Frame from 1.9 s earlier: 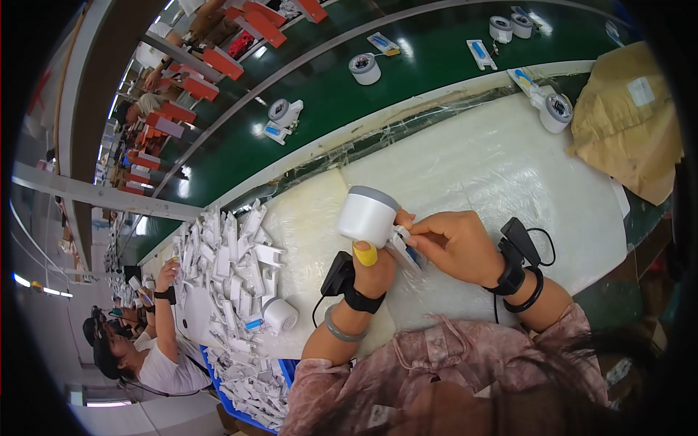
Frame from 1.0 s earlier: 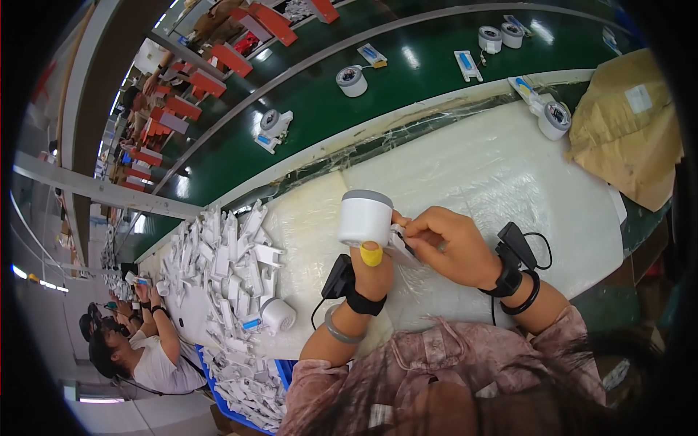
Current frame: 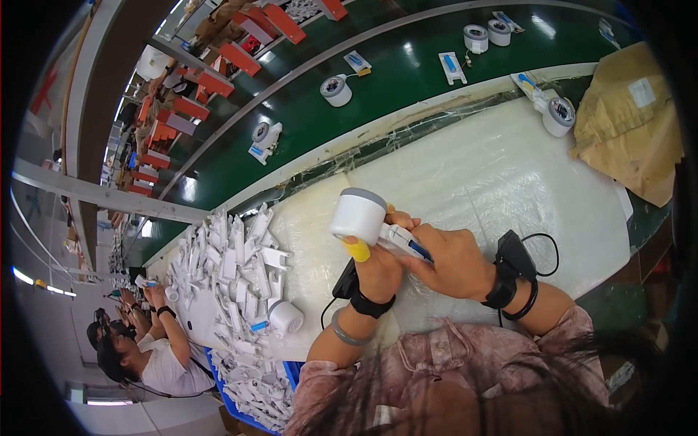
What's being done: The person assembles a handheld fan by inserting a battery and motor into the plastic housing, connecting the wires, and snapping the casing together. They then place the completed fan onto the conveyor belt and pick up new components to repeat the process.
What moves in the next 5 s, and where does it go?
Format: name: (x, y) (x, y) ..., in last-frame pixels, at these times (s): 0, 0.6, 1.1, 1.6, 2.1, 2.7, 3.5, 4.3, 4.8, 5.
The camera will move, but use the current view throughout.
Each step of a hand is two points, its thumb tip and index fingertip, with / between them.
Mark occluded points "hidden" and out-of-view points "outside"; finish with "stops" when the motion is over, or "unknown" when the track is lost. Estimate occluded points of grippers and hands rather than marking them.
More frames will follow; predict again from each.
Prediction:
white handheld fan with closed casing: (378, 229) (381, 225) (398, 225) (408, 222) (416, 223) (409, 218) (387, 217) (378, 218) (378, 207) (372, 213)
left hand: (339, 237)/(390, 209) (391, 240)/(397, 210) (401, 243)/(408, 206) (413, 244)/(420, 209) (421, 245)/(421, 209) (405, 233)/(408, 202) (388, 231)/(390, 206) (363, 226)/(371, 204) (358, 213)/(369, 189) (360, 204)/(374, 190)
right hand: (406, 263)/(413, 228) (406, 268)/(411, 232) (425, 234)/(423, 219) (431, 235)/(429, 224) (437, 233)/(434, 223) (433, 232)/(431, 220) (407, 266)/(417, 230) (400, 274)/(420, 250) (404, 261)/(418, 249) (419, 224)/(411, 251)

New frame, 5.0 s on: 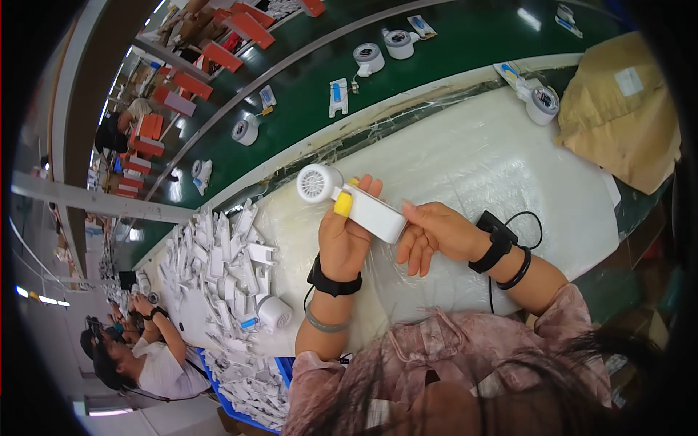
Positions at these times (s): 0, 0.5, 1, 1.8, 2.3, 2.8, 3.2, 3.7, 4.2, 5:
white handheld fan with closed casing: (351, 202) (335, 224) (312, 232) (231, 133) (205, 148) stops
white fan head wired to open handle: (201, 173) (201, 173) (201, 173) (201, 173) (195, 178) (201, 142) (215, 149) (236, 161) (274, 181) (396, 229)
white fan head wired to open handle: (246, 129) (246, 129) (246, 129) (246, 129) (246, 129) (246, 129) (227, 138) (223, 142) (277, 150) (384, 277)
white fan head wired to open handle: (356, 76) (356, 76) (356, 76) (356, 76) (356, 76) (356, 76) (356, 76) (356, 76) (356, 76) (298, 121)
left hand: (342, 195)/(356, 181) (358, 196)/(369, 183) (360, 193)/(362, 174) (274, 124)/(254, 125) (202, 178)/(194, 178) (200, 145)/(201, 142) (227, 148)/(226, 150) (226, 148)/(219, 154) (242, 176)/(244, 163) (286, 131)/(286, 130)
right hand: (402, 213)/(395, 240) (402, 211)/(399, 238) (396, 226)/(395, 232) (408, 239)/(409, 244) (422, 231)/(420, 238) (422, 234)/(415, 240) (423, 242)/(415, 245) (422, 244)/(414, 247) (421, 244)/(414, 246) (455, 254)/(464, 258)

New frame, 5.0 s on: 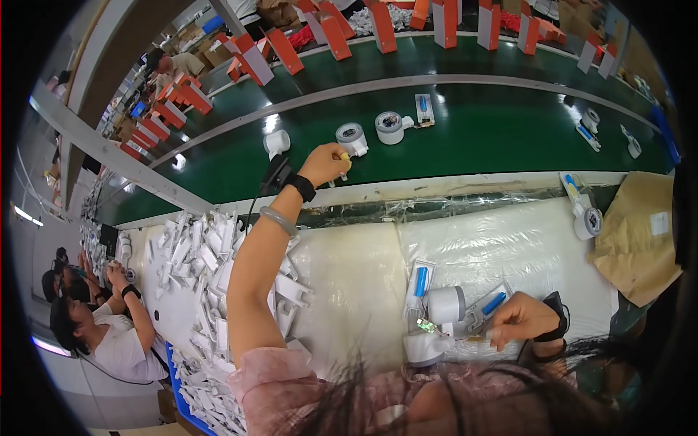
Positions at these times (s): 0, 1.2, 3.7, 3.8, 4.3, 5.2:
white fan head wired to open handle: (347, 149) (524, 377) (525, 321) (525, 322) (523, 317) (430, 156)
left hand: (350, 164)/(348, 162) (500, 346)/(508, 291) (486, 316)/(499, 280) (500, 317)/(507, 275) (497, 309)/(504, 274) (369, 130)/(381, 133)
right hand: (492, 338)/(496, 342) (545, 328)/(515, 330) (507, 303)/(512, 302) (507, 303)/(512, 302) (507, 304)/(512, 303) (505, 284)/(507, 277)

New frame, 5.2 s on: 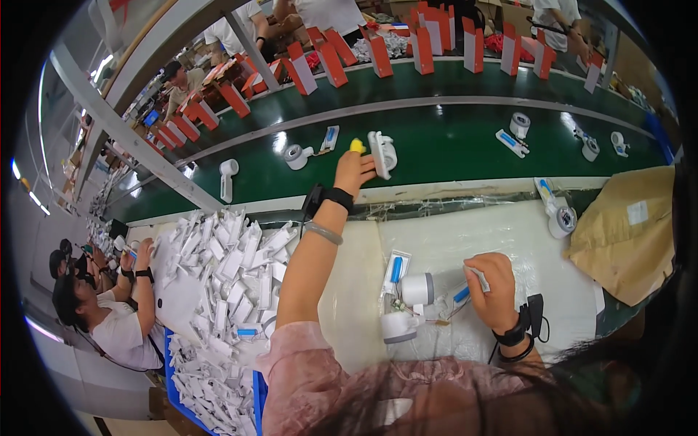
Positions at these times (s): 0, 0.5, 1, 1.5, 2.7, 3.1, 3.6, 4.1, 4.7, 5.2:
white fan head wired to open handle: (382, 155) (349, 142) stops
white fan head wired to open handle: (303, 153) (277, 158) (371, 191) (472, 289) (469, 262) (473, 266) stops
left hand: (357, 146)/(368, 149) (282, 144)/(285, 142) (386, 157)/(395, 147) (447, 296)/(482, 256) (454, 268)/(467, 245) (460, 281)/(470, 253) (467, 285)/(475, 253) (477, 281)/(480, 252) (477, 275)/(481, 251) (479, 285)/(479, 246)
right hand: (471, 272)/(471, 264) (464, 270)/(463, 263) (471, 273)/(473, 257) (470, 285)/(469, 278) (484, 270)/(486, 267) (483, 274)/(487, 271) stops

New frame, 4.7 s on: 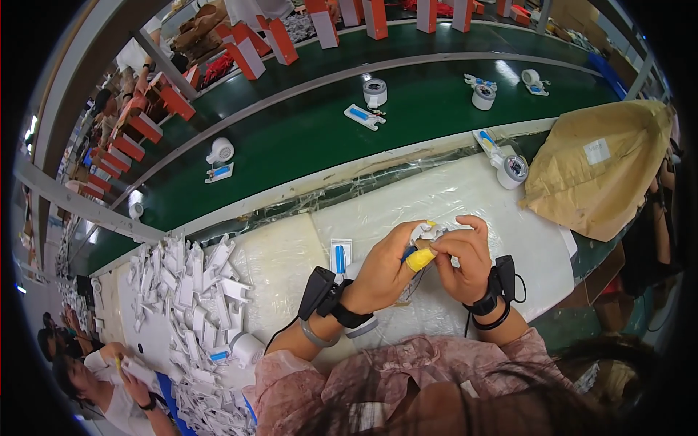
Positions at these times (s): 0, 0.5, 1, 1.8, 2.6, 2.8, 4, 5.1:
white fan head wired to open handle: (422, 243) (431, 240) (426, 237) (426, 239) (427, 235) (430, 235) (196, 167) (196, 167)
white fan head wired to open handle: (371, 102) (371, 102) (371, 102) (371, 102) (371, 102) (371, 102) (306, 121) (414, 235)
left hand: (425, 251)/(426, 224) (429, 262)/(422, 219) (430, 263)/(419, 216) (430, 258)/(424, 220) (426, 253)/(429, 231) (421, 248)/(426, 236) (310, 149)/(305, 133) (411, 258)/(423, 228)
right hand: (434, 248)/(435, 245) (434, 253)/(432, 248) (433, 253)/(433, 248) (435, 251)/(434, 246) (433, 252)/(432, 249) (434, 250)/(433, 246) (424, 245)/(421, 240) (426, 243)/(427, 225)

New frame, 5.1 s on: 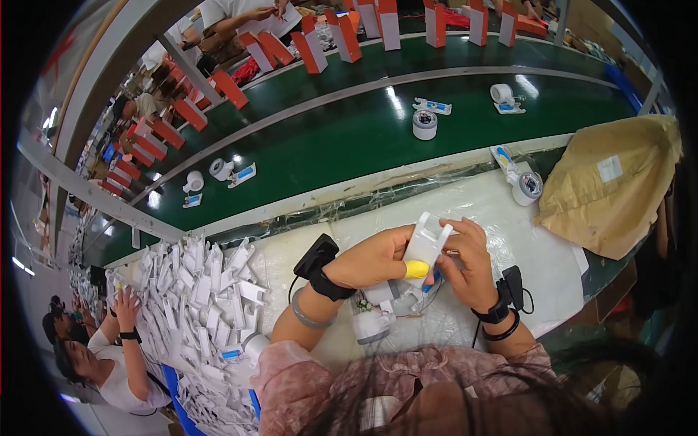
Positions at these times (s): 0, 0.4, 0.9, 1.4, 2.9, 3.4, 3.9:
white fan head wired to open handle: (426, 249) (421, 250) (438, 243) (434, 231) (439, 245) stops
left hand: (424, 270)/(437, 242) (429, 267)/(425, 227) (420, 240)/(433, 233) (417, 242)/(426, 225) (423, 268)/(438, 232) (440, 266)/(441, 232) (435, 258)/(442, 233)
right hand: (440, 257)/(442, 239) (449, 276)/(440, 271) (456, 254)/(455, 242) (445, 256)/(448, 246) (446, 262)/(448, 257) stops

